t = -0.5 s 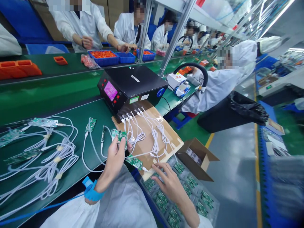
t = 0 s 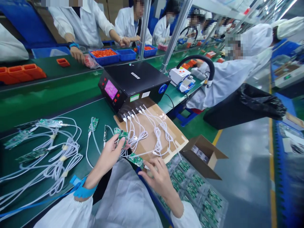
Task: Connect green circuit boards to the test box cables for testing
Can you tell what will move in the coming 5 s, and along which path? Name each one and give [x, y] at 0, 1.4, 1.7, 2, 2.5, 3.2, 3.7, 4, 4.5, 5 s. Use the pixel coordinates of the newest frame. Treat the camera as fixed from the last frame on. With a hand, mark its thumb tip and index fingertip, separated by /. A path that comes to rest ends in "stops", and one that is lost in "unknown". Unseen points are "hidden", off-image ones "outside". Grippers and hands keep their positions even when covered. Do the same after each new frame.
green circuit board: [121, 135] [153, 137] [153, 137] [153, 138] [157, 139] [169, 143] stops
white test cable: [168, 137] [173, 135] [173, 135] [171, 136] [169, 134] [167, 129] [168, 126] [168, 126] [167, 125] [166, 125]
left hand: [129, 137]/[125, 141] [159, 135]/[150, 134] [159, 136]/[151, 135] [160, 137]/[152, 136] [161, 137]/[158, 131] [170, 135]/[167, 135] [173, 135]/[168, 137] stops
right hand: [141, 171]/[144, 161] [166, 149]/[163, 144] [165, 149]/[162, 144] [164, 150]/[161, 145] [181, 152]/[183, 150] [176, 134]/[171, 133] [171, 137]/[172, 134] stops

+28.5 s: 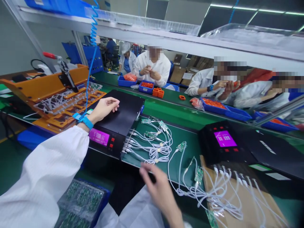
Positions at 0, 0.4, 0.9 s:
left hand: [122, 102]/[119, 104] [118, 103]/[118, 105] [154, 135]/[151, 135]
right hand: [142, 171]/[139, 165] [147, 134]/[147, 131] [156, 137]/[156, 134]

